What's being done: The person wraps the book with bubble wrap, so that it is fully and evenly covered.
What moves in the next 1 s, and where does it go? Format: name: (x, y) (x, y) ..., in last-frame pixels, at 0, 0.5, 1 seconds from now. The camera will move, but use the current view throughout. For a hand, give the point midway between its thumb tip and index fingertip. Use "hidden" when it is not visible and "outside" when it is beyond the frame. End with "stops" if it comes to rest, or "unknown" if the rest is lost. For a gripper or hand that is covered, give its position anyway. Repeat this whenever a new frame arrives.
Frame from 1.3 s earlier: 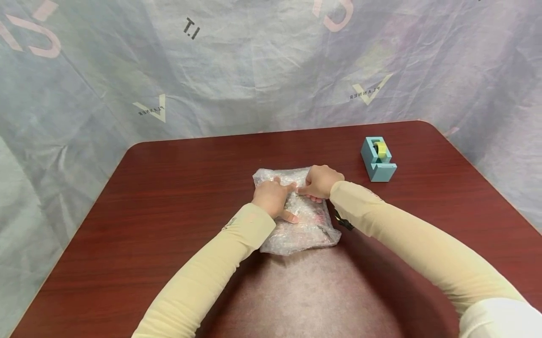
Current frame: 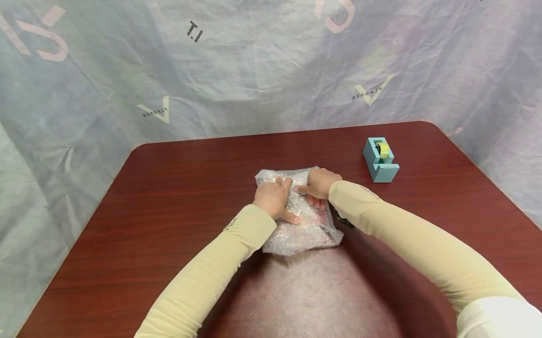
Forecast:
right hand: (305, 197) (305, 209) (308, 218)

